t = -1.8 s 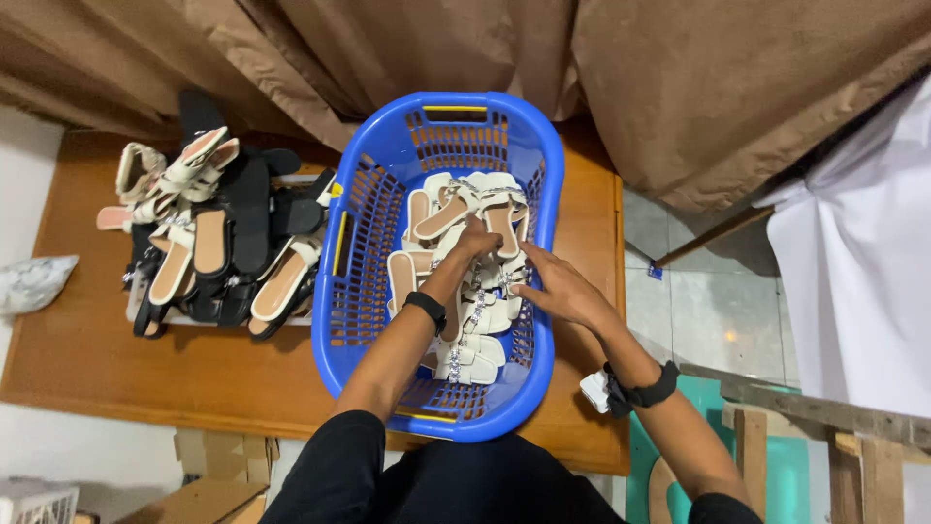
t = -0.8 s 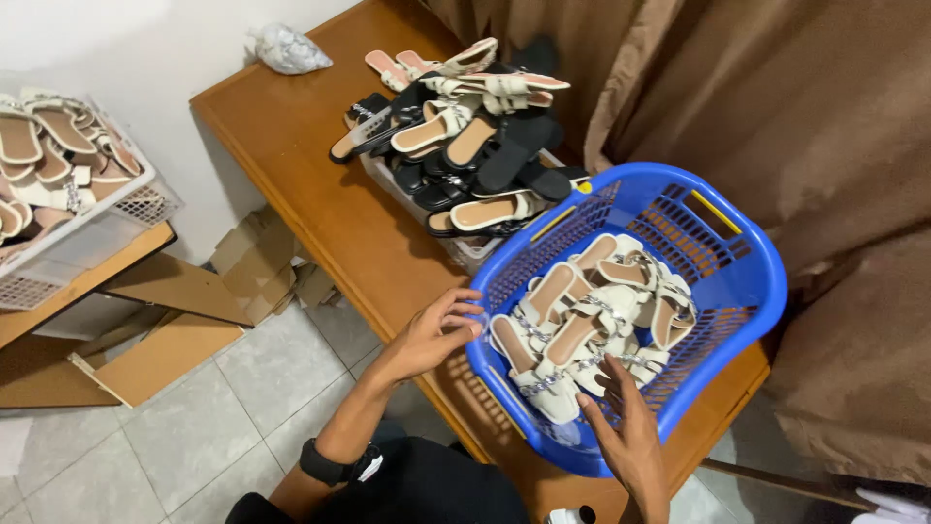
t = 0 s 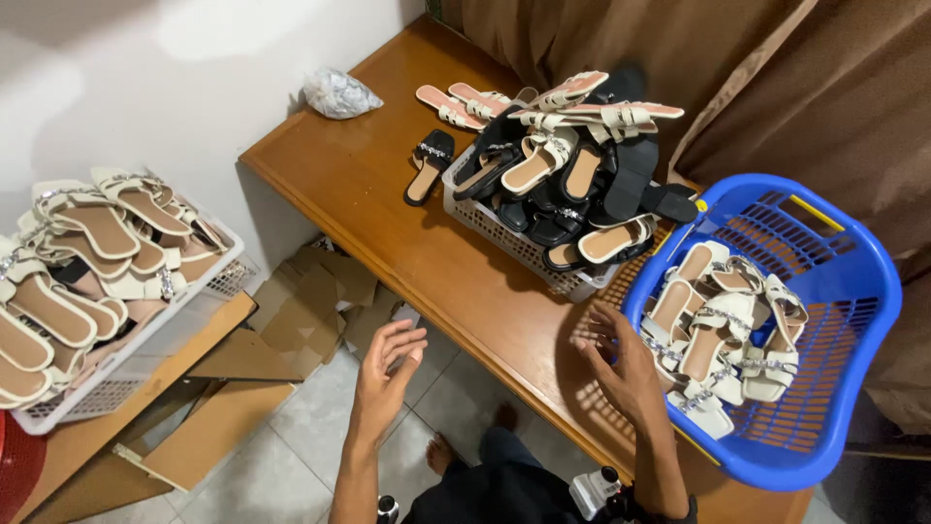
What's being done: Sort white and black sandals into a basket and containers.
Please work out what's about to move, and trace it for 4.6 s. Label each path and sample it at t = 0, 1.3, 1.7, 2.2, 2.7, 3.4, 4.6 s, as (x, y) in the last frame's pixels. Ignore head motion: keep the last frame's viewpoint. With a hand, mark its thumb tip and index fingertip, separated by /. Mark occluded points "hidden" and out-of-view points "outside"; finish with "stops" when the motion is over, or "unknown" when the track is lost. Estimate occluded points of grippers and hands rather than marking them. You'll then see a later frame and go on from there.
white sandal with silver chain: (537, 160) (541, 162) (536, 174) (490, 197) (463, 258) (511, 357) (779, 334)
left hand: (421, 351)/(413, 324) (511, 180)/(512, 163) (504, 175)/(509, 171) (440, 166)/(453, 168) (418, 212)/(431, 203) (468, 294)/(479, 283) (786, 349)/(784, 310)
right hand: (581, 342)/(597, 304) (519, 176)/(531, 163) (518, 175)/(523, 177) (539, 190)/(571, 188) (522, 271)/(536, 254) (562, 420)/(579, 400) (830, 420)/(846, 374)

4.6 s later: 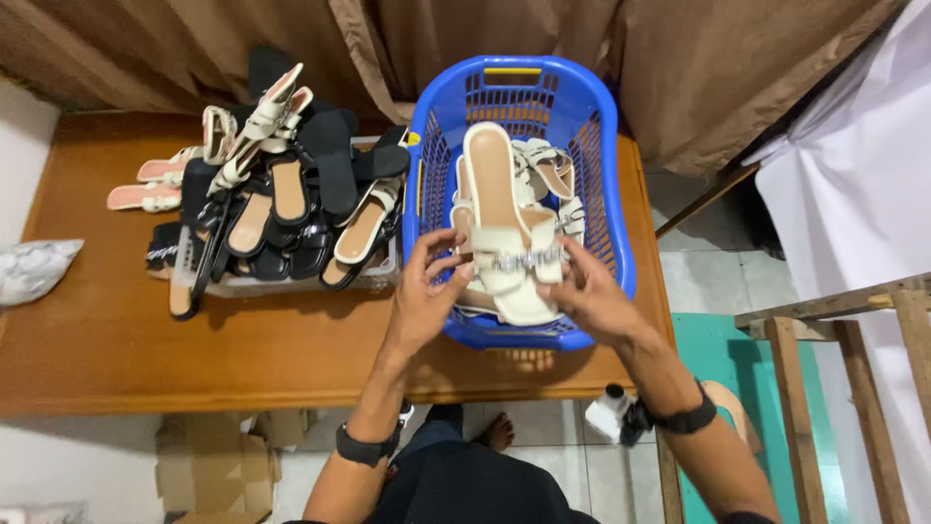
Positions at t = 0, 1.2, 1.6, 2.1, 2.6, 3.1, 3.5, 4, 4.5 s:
white sandal with silver chain: (506, 221) (472, 162) stops
left hand: (468, 270)/(453, 233) (435, 221)/(431, 199) (401, 239)/(391, 214) (359, 340)/(340, 316) (324, 384)/(301, 364) (222, 348)/(201, 331) (133, 301)/(120, 285) (128, 240)/(124, 224) (138, 227)/(135, 214)
right hand: (542, 292)/(538, 239) (503, 166)/(514, 152) (502, 174)/(495, 136) (496, 282)/(485, 236) (474, 311)/(461, 266) (362, 254)/(347, 212) (226, 189)/(221, 158) (182, 146)/(203, 111) (176, 133)/(180, 110)

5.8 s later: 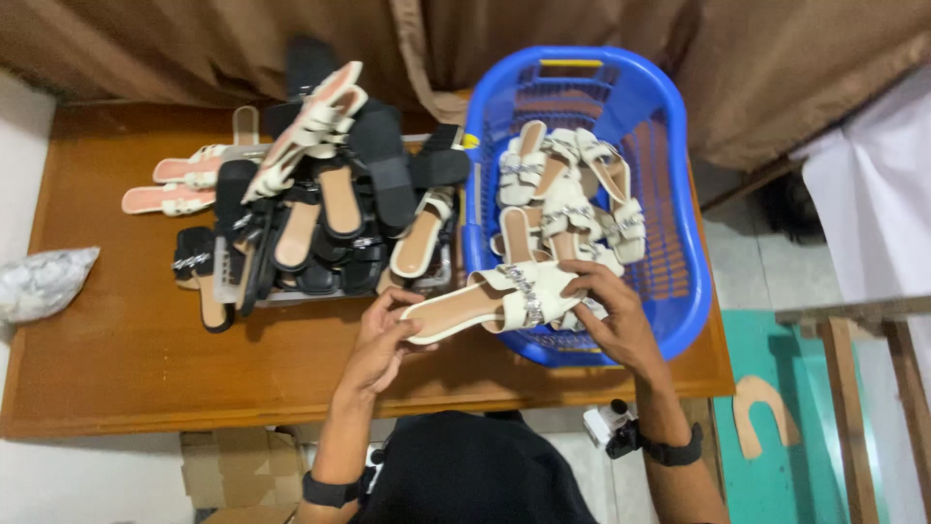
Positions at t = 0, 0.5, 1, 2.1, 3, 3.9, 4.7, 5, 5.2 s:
white sandal with silver chain: (495, 301) (578, 332) (571, 312) (604, 237) stops
white sandal with silver chain: (321, 111) (321, 111) (321, 111) (321, 111) (321, 111) (321, 111) (298, 118) (301, 116) (309, 118)
left hand: (418, 320)/(418, 301) (536, 343)/(545, 316) (551, 278)/(547, 264) (630, 291)/(614, 258) (407, 333)/(399, 317) (225, 371)/(222, 354) (226, 276)/(226, 261) (232, 269)/(233, 253) (230, 266)/(230, 250)
right hand: (572, 306)/(566, 293) (660, 359)/(670, 323) (661, 343)/(652, 322) (679, 298)/(690, 265) (510, 317)/(510, 281) (337, 285)/(340, 253) (297, 133)/(285, 102) (303, 120)/(294, 103) (323, 122)/(318, 114)

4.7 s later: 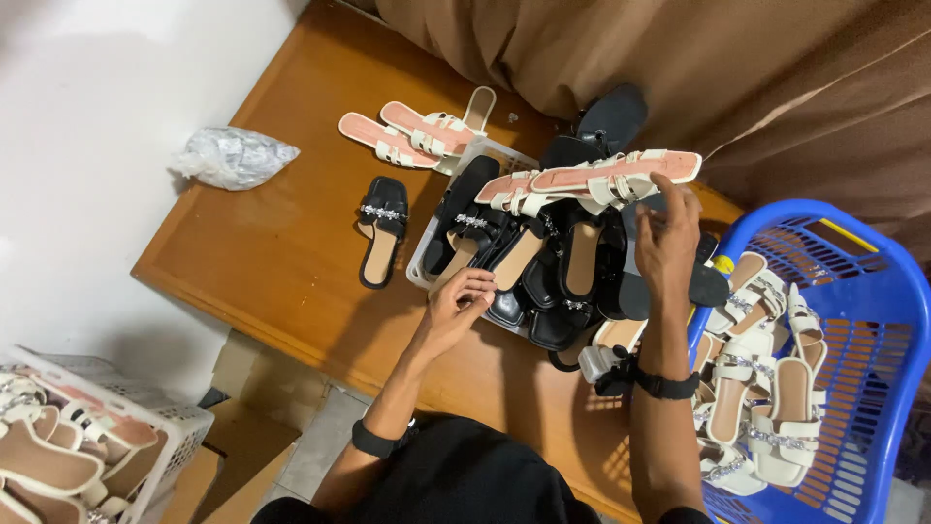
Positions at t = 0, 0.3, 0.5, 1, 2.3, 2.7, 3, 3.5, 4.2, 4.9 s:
white sandal with silver chain: (617, 175) (619, 176) (620, 178) (649, 179) (733, 440) outside outside (800, 290) (780, 279) (780, 279)
left hand: (489, 297)/(490, 279) (486, 286)/(490, 268) (489, 284)/(491, 266) (493, 289)/(494, 271) (759, 480)/(744, 451) outside outside (846, 300)/(809, 273) outside/(917, 228) (628, 266)/(595, 226)
right hand: (641, 208)/(655, 178) (652, 199)/(658, 181) (663, 206)/(664, 197) (684, 205)/(689, 186) outside/(908, 499) outside outside (895, 340)/(901, 335) outside (768, 288)/(783, 257)

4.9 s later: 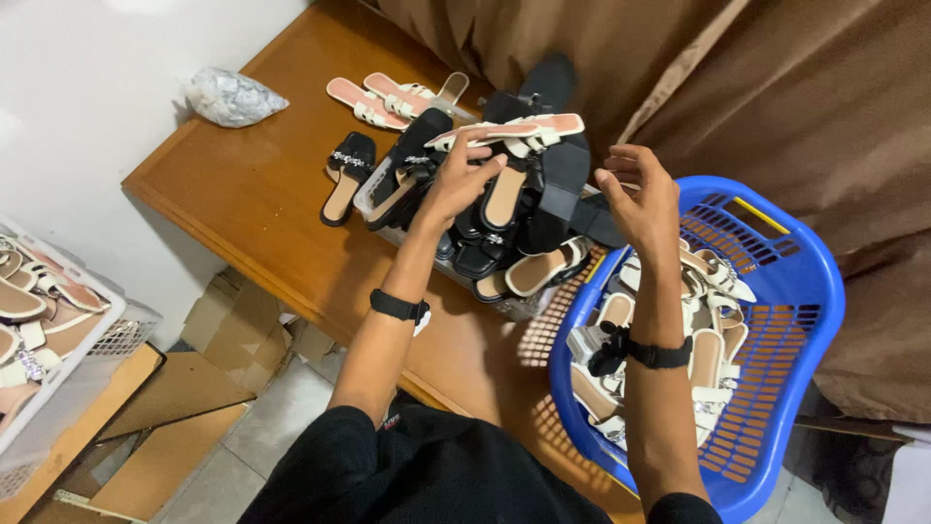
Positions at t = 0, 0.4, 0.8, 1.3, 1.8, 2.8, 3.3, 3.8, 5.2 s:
white sandal with silver chain: (484, 137) (480, 128) (487, 143) (481, 131) (447, 127) (581, 196) (647, 353) (610, 398) (582, 409)
left hand: (503, 163)/(486, 135) (437, 134)/(426, 116) (423, 133)/(422, 125) (415, 112)/(415, 104) (380, 79)/(378, 66) (497, 146)/(499, 133) (596, 309)/(605, 287) (608, 353)/(614, 336) (510, 282)/(509, 258)
right hand: (600, 172)/(615, 149) (522, 138)/(535, 125) (501, 129)/(523, 112) (512, 112)/(514, 100) (498, 130)/(511, 106) (665, 197)/(677, 179) (741, 399)/(749, 382) (699, 456)/(712, 447) (631, 378)/(664, 366)

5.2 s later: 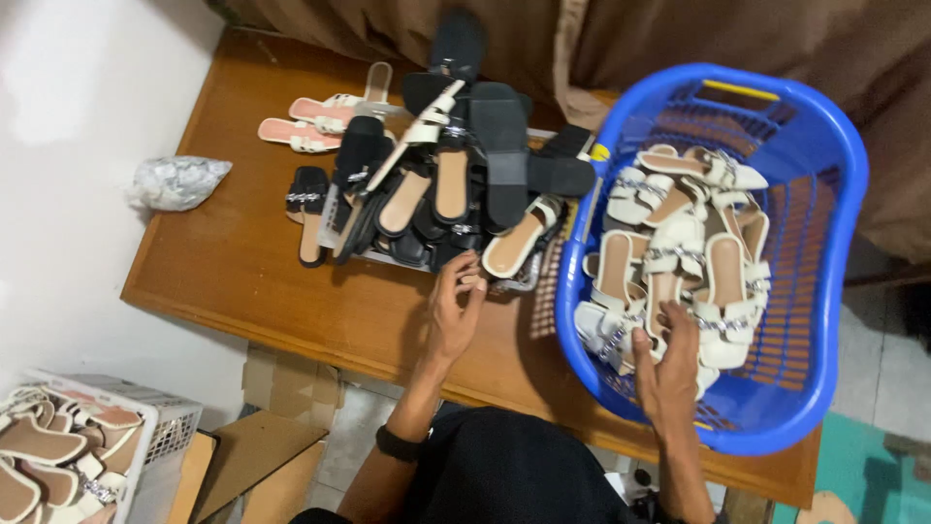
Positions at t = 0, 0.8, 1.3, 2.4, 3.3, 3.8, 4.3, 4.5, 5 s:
white sandal with silver chain: (416, 134) (362, 125) (350, 120) (522, 282) (663, 309) (683, 301) (673, 303) (664, 324) (588, 348)
left hand: (481, 279)/(472, 254) (320, 185)/(310, 167) (311, 162)/(307, 150) (444, 273)/(439, 247) (603, 301)/(596, 265) (635, 322)/(621, 253) (633, 308)/(607, 253) (617, 320)/(592, 266) (363, 404)/(339, 367)
right hand: (638, 330)/(670, 304) (364, 207)/(376, 182) (359, 183)/(374, 162) (594, 305)/(610, 282) (711, 345)/(738, 327) (702, 352)/(748, 311) (710, 347)/(757, 307) (705, 351)/(750, 311) (522, 385)/(542, 334)

